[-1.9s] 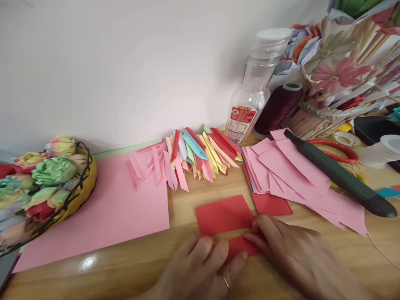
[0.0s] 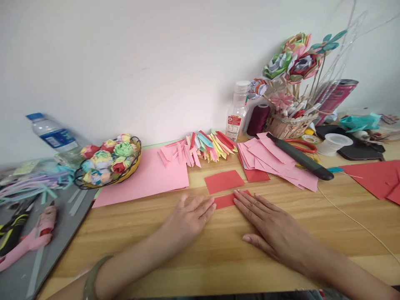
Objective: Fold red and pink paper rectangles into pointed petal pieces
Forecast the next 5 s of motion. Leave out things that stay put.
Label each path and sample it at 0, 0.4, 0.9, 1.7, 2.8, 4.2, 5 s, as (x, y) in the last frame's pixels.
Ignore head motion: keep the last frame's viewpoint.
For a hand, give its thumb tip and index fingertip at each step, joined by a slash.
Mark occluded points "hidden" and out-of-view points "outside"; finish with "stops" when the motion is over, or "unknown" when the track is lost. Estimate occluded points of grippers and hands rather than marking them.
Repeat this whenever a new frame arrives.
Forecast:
red paper folded into a petal: (227, 200) (227, 201) (229, 203) (241, 213) (249, 226) (246, 242) (245, 240)
left hand: (205, 217)/(215, 206) (207, 217)/(218, 208) (204, 216)/(217, 209) (220, 235)/(234, 221) (231, 232)/(237, 219) (234, 291)/(238, 273) (237, 299)/(241, 273)
right hand: (243, 234)/(233, 201) (241, 235)/(229, 204) (254, 216)/(243, 201) (242, 244)/(231, 215) (264, 231)/(256, 223) (248, 259)/(247, 262) (245, 247)/(249, 256)

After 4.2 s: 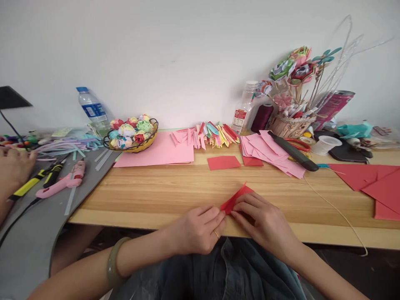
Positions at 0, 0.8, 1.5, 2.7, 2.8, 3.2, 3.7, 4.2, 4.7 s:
red paper folded into a petal: (236, 200) (236, 201) (234, 200) (240, 206) (240, 205) (241, 207) stops
left hand: (221, 229)/(226, 220) (223, 234)/(228, 222) (224, 234)/(227, 224) (217, 201)/(225, 194) (218, 200)/(225, 194) (215, 200)/(223, 195) (218, 199)/(225, 194) (216, 199)/(225, 196) (213, 198)/(225, 195)
right hand: (236, 210)/(235, 215) (235, 206)/(236, 214) (233, 207)/(236, 213) (234, 188)/(231, 185) (234, 187)/(232, 186) (233, 187)/(231, 188) (236, 190)/(230, 194) (235, 190)/(229, 195) (234, 194)/(229, 195)

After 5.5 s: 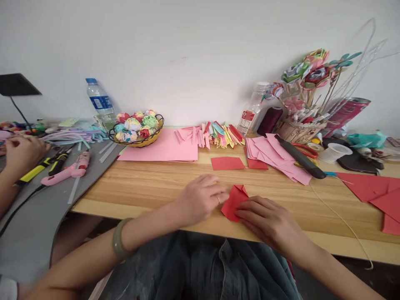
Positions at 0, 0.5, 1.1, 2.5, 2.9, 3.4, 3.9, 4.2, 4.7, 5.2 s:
red paper folded into a petal: (235, 203) (229, 197) (229, 196) (238, 213) (235, 211) (234, 212) (234, 214) (234, 213) (234, 207) (231, 176)
left hand: (222, 198)/(229, 197) (220, 219)/(223, 214) (222, 218)/(224, 214) (217, 206)/(224, 201) (221, 198)/(222, 197) (223, 197)/(223, 198) (220, 197)/(224, 198) (220, 197)/(224, 198) (218, 195)/(220, 194) (223, 185)/(220, 184)
right hand: (243, 218)/(235, 217) (234, 208)/(232, 211) (234, 206)/(233, 210) (235, 192)/(235, 192) (236, 195)/(229, 195) (234, 202)/(229, 199) (235, 203)/(230, 201) (235, 203)/(229, 199) (254, 201)/(244, 203) (252, 185)/(244, 175)

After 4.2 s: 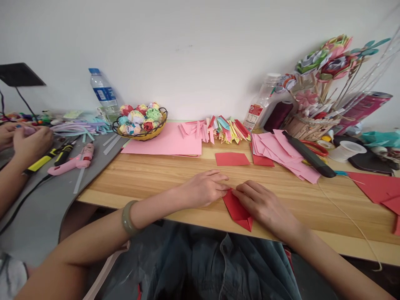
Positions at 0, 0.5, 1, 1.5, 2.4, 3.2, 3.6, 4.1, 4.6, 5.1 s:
red paper folded into a petal: (238, 209) (238, 203) (236, 172) (238, 168) (237, 165) (236, 166) (236, 165) (237, 164) (237, 165) (236, 169)
left hand: (224, 193)/(227, 194) (222, 190)/(223, 190) (227, 181)/(224, 180) (229, 171)/(227, 173) (229, 168)/(229, 170) (226, 170)/(226, 171) (226, 169)/(226, 170) (226, 168)/(227, 169) (231, 169)/(234, 170) (225, 181)/(225, 179)
right hand: (239, 199)/(232, 195) (259, 198)/(248, 199) (257, 181)/(249, 171) (255, 172)/(249, 172) (248, 165)/(249, 175) (247, 161)/(249, 172) (247, 161)/(249, 172) (252, 161)/(247, 169) (260, 174)/(245, 170) (260, 174)/(246, 170)

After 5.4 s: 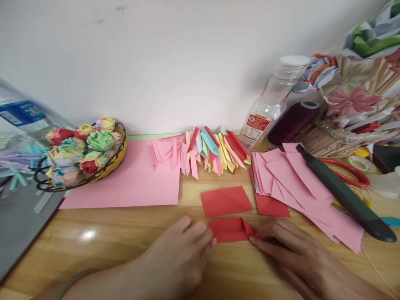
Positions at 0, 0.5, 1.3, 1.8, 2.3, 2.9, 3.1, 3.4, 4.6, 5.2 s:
red paper folded into a petal: (229, 230) (237, 253) (244, 247) (239, 232) (241, 230) (240, 225) (241, 225) (240, 224) (237, 224) (237, 226)
left hand: (211, 258)/(213, 244) (220, 243)/(220, 239) (234, 259)/(235, 244) (222, 228)/(222, 225) (228, 241)/(228, 238) (227, 235)/(228, 235) (228, 228)/(228, 235) (226, 226)/(227, 235) (232, 226)/(235, 225) (214, 245)/(230, 231)
right hand: (275, 254)/(252, 245) (257, 273)/(245, 276) (255, 254)/(249, 234) (255, 240)/(246, 226) (263, 243)/(251, 232) (259, 230)/(255, 235) (258, 227)/(257, 235) (258, 223)/(257, 233) (265, 248)/(243, 229) (260, 270)/(243, 231)

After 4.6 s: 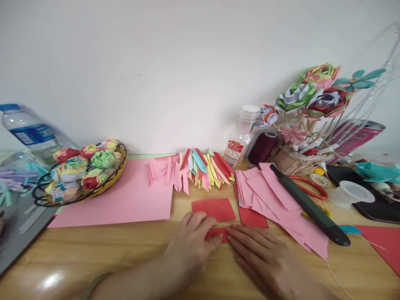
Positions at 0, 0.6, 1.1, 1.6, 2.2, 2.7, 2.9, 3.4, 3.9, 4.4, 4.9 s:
red paper folded into a petal: (222, 234) (223, 238) (222, 240) (225, 258) (221, 266) (217, 257) (217, 255) (218, 261) (219, 281) (223, 299) (219, 297)
left hand: (218, 237)/(221, 236) (202, 258)/(217, 243) (194, 256)/(212, 248) (215, 263)/(215, 260) (208, 266)/(206, 269) (206, 247)/(201, 248) (205, 245)/(202, 241) (210, 259)/(209, 255) (210, 279)/(219, 281) (207, 295)/outside outside/(208, 295)
right hand: (245, 254)/(227, 238) (245, 281)/(227, 241) outside/(232, 246) (254, 283)/(230, 260) (237, 274)/(235, 276) (233, 257)/(236, 264) (236, 258)/(237, 263) (236, 263)/(238, 266) (225, 292)/(227, 287) outside outside

